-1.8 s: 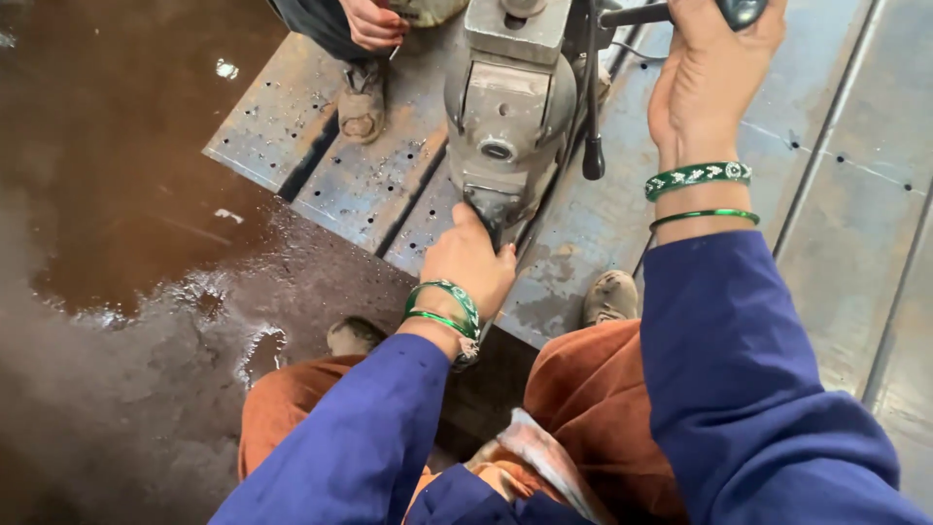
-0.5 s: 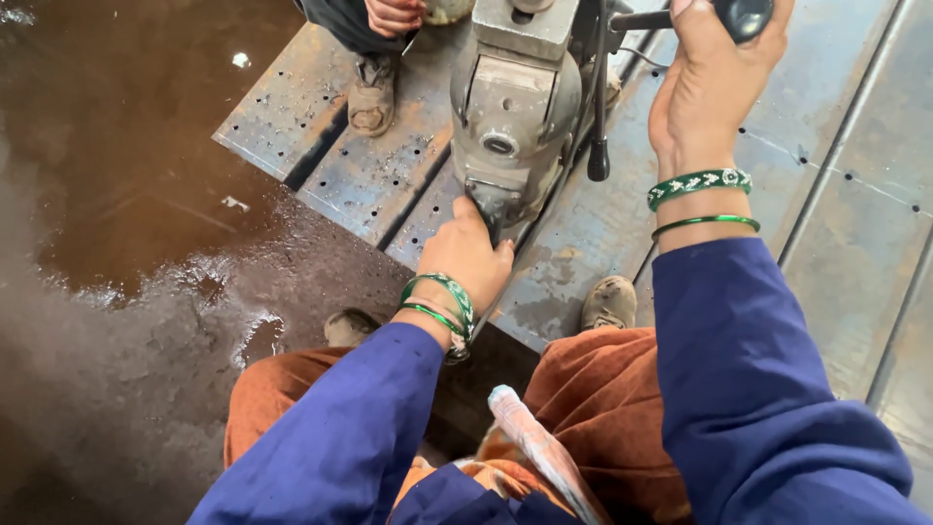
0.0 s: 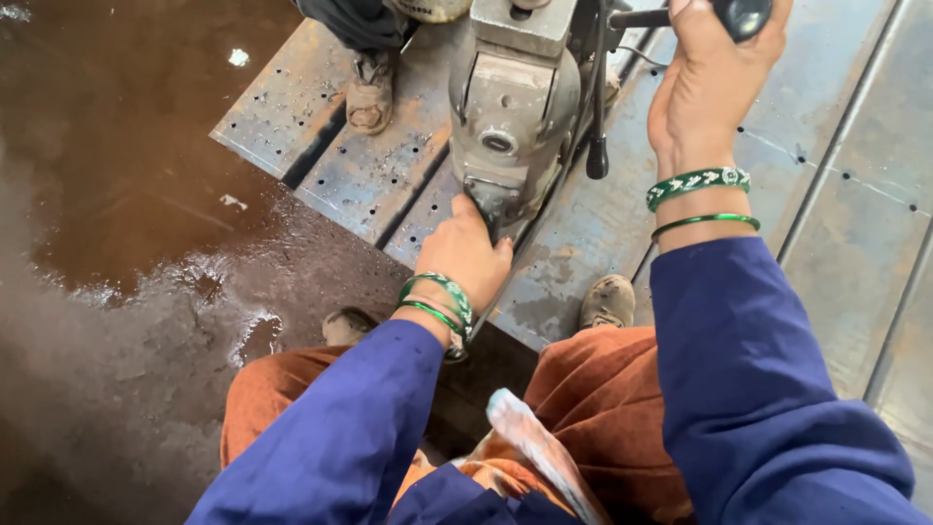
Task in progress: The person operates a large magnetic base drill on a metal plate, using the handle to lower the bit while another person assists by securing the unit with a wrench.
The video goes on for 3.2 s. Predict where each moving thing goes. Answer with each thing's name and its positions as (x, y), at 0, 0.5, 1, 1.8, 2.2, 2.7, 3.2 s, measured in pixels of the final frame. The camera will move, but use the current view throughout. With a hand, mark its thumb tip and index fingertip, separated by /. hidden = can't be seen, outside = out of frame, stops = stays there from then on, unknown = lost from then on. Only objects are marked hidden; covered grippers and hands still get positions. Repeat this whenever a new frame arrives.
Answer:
right hand: (681, 1)/outside (676, 4)/outside (671, 5)/outside (666, 13)/outside (664, 19)/(713, 12) (658, 31)/(709, 20) (649, 41)/(697, 28)

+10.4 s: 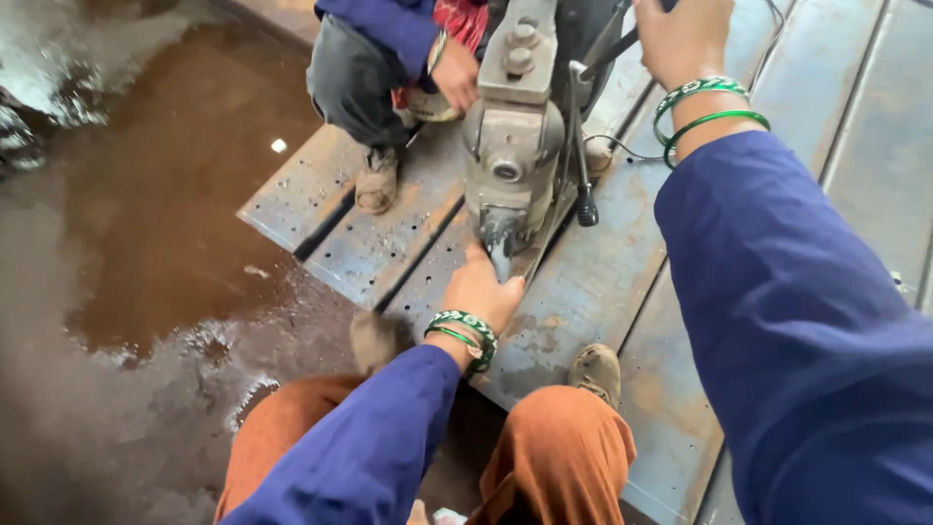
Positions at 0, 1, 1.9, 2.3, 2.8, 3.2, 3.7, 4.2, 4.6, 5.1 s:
grey magnetic base drill: (522, 128) (626, 173) (542, 186) (551, 161) (567, 147) (558, 149) (566, 144) (549, 152) (539, 151) (534, 156)
left hand: (518, 282)/(478, 254) (612, 323)/(584, 311) (527, 318)/(521, 311) (544, 311)/(530, 303) (556, 308)/(532, 297) (547, 311)/(529, 299) (545, 304)/(530, 293) (547, 303)/(531, 292) (545, 304)/(531, 292) (541, 309)/(528, 293)
right hand: (641, 2)/(662, 11) (786, 99)/(863, 79) (688, 94)/(752, 80) (689, 58)/(745, 38) (700, 83)/(724, 86) (694, 52)/(703, 60) (737, 17)/(744, 17) (698, 48)/(744, 45) (679, 56)/(737, 44) (671, 61)/(727, 48)

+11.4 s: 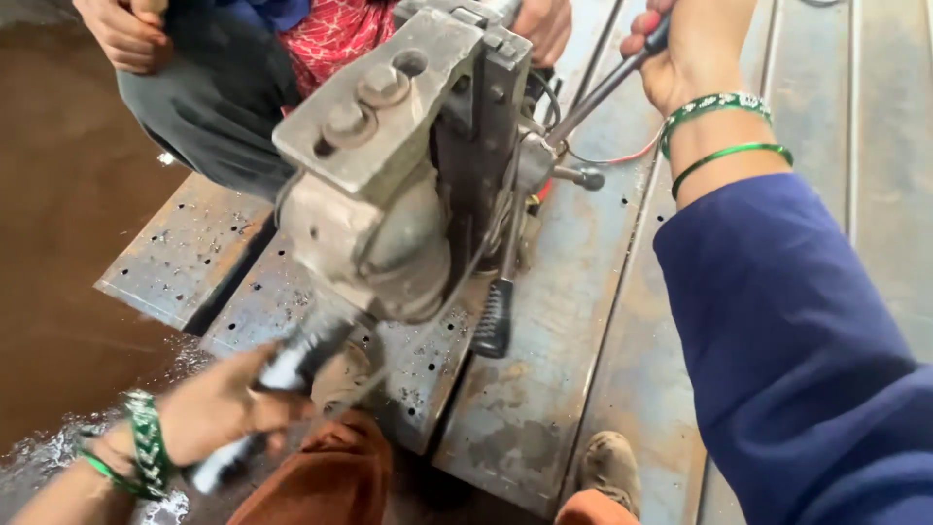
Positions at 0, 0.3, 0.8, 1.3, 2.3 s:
grey magnetic base drill: (415, 182) (424, 175) (424, 175) (416, 200) (501, 163)
left hand: (312, 412)/(318, 363) (275, 339)/(246, 291) (239, 255)/(221, 229) (297, 364)/(258, 348) (326, 309)/(311, 293)
right hand: outside outside/(717, 10) (711, 56)/(728, 74) unknown

